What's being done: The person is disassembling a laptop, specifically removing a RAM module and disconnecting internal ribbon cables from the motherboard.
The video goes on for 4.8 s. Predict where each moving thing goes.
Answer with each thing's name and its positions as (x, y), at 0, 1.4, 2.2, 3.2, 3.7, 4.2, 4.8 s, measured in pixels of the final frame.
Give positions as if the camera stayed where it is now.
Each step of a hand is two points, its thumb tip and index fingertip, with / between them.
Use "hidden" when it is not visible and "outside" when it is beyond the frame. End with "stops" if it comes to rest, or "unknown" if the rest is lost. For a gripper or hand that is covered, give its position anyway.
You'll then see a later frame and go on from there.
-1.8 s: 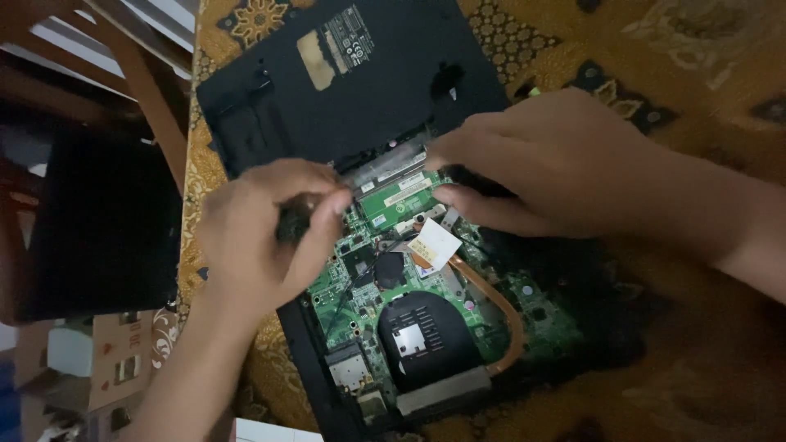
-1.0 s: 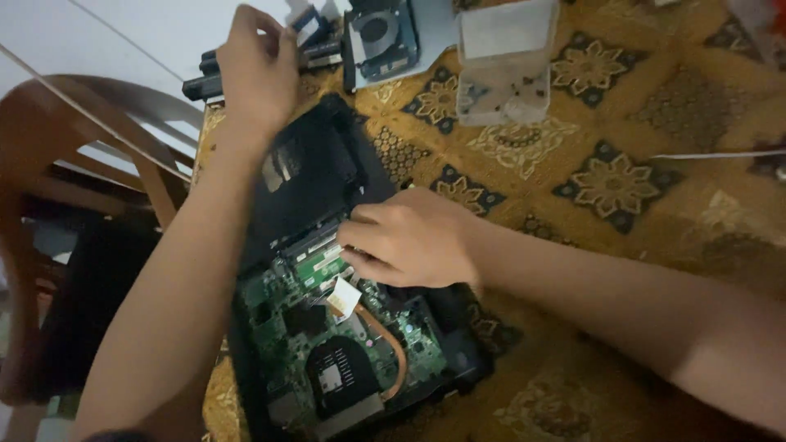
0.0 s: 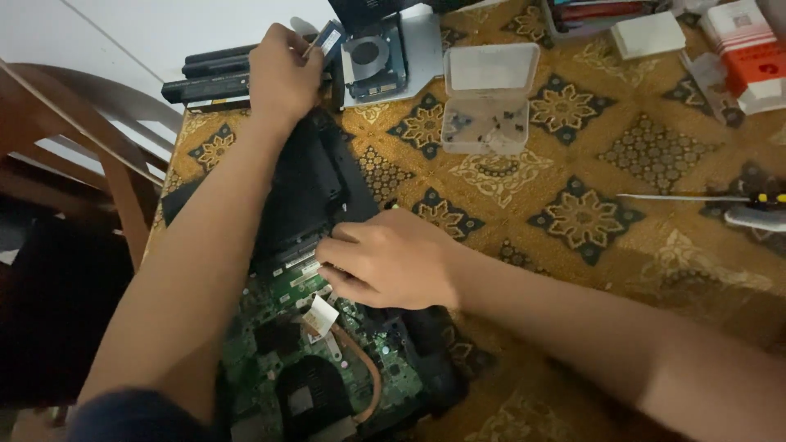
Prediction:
RAM module with white label: (327, 41) (319, 27) (354, 48) (339, 57) stops
left hand: (317, 50)/(304, 48) (307, 37)/(302, 42) (323, 72)/(320, 65) (310, 127)/(297, 117) (312, 127)/(301, 115) stops
right hand: (326, 272)/(333, 263) (328, 270)/(332, 265) (329, 266)/(330, 262) (354, 271)/(345, 263) (353, 290)/(344, 278) (337, 279)/(331, 286) (528, 141)/(531, 139)

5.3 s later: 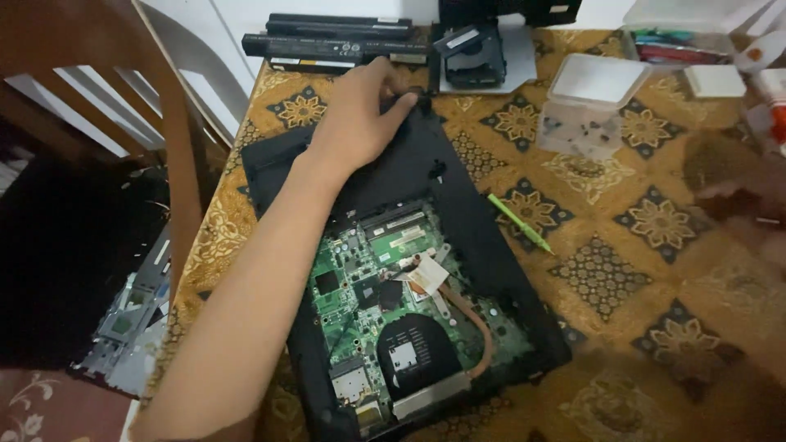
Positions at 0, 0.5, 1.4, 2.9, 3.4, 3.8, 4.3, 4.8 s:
small green screwdriver: (519, 223) (507, 214) (396, 325) (386, 385) (380, 386) (382, 399) (383, 410) (375, 404)
left hand: (413, 95)/(400, 94) (396, 88)/(379, 101) (359, 120)/(352, 123) (357, 127)/(357, 120) stops

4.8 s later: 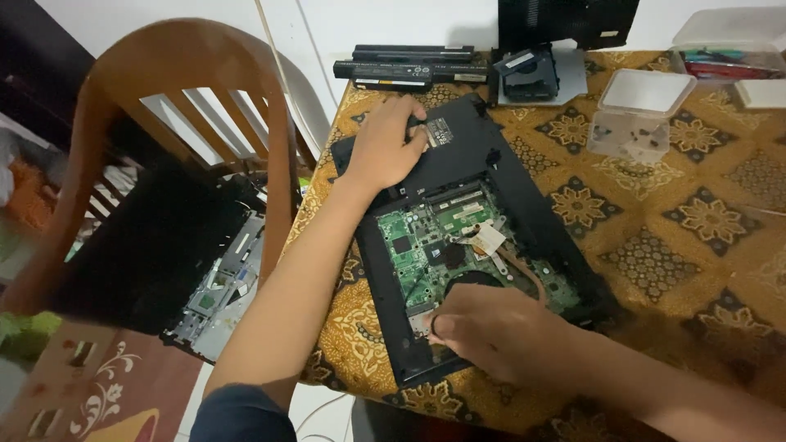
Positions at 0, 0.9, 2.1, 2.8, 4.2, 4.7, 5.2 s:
small green screwdriver: (435, 325) (433, 307) (438, 314) (435, 327) (436, 327) (436, 315) (438, 323)
right hand: (436, 347)/(425, 321) (440, 325)/(438, 284) (436, 332)/(458, 314) (438, 354)/(443, 317) (446, 323)/(444, 334) (434, 351)/(440, 290) (436, 348)/(460, 325)

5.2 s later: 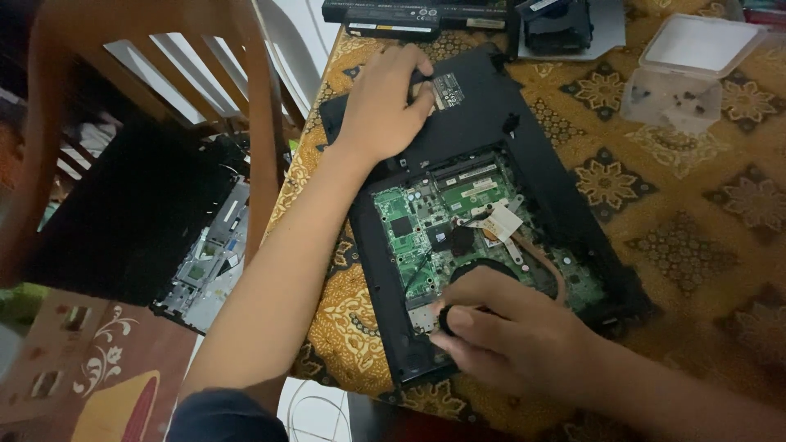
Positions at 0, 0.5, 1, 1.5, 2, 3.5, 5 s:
small green screwdriver: (443, 322) (450, 306) (448, 308) (452, 311) (441, 324) (438, 321) (430, 328)
right hand: (440, 346)/(471, 329) (447, 347)/(461, 283) (450, 328)/(438, 319) (453, 344)/(464, 295) (451, 316)/(450, 338) (446, 337)/(455, 311) (443, 329)/(447, 333)

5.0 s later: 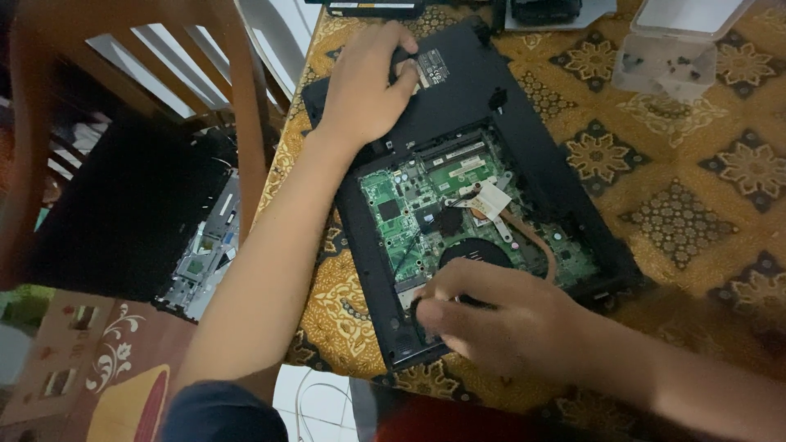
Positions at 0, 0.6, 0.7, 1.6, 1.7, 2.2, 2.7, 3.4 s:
small green screwdriver: (418, 312) (433, 282) (435, 279) (442, 261) (442, 262) (467, 221) (589, 95) (647, 57)
left hand: (408, 62)/(412, 53) (407, 63)/(412, 53) (407, 62)/(413, 52) (406, 63)/(412, 53) (406, 62)/(413, 53) (404, 62)/(411, 56) (507, 163)/(518, 139) (519, 162)/(520, 167)
right hand: (430, 312)/(435, 315) (449, 310)/(439, 257) (444, 308)/(440, 264) (446, 285)/(447, 225) (450, 282)/(451, 221) (466, 249)/(499, 174) (582, 109)/(649, 35) (624, 79)/outside

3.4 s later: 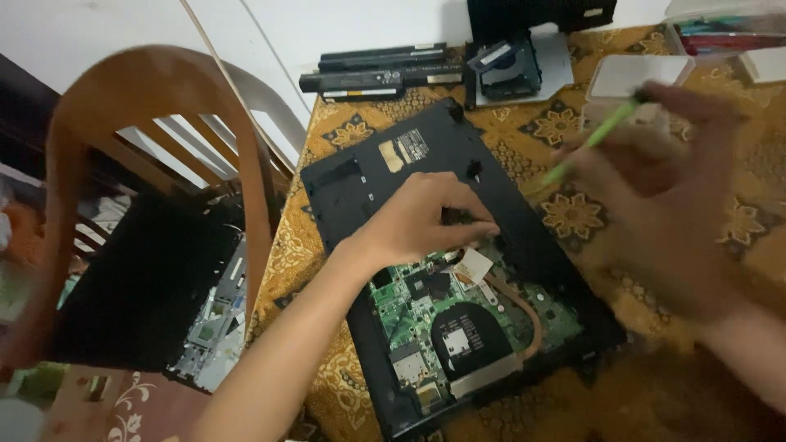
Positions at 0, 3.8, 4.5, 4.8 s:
small green screwdriver: (588, 142) hidden (717, 199) (718, 198)
left hand: (496, 229)/(499, 231) (421, 395)/(422, 381) (412, 391)/(415, 372) (411, 383)/(416, 365)
right hand: (574, 158)/(633, 96) (693, 194)/(697, 219) (698, 194)/(700, 175) (700, 195)/(702, 176)

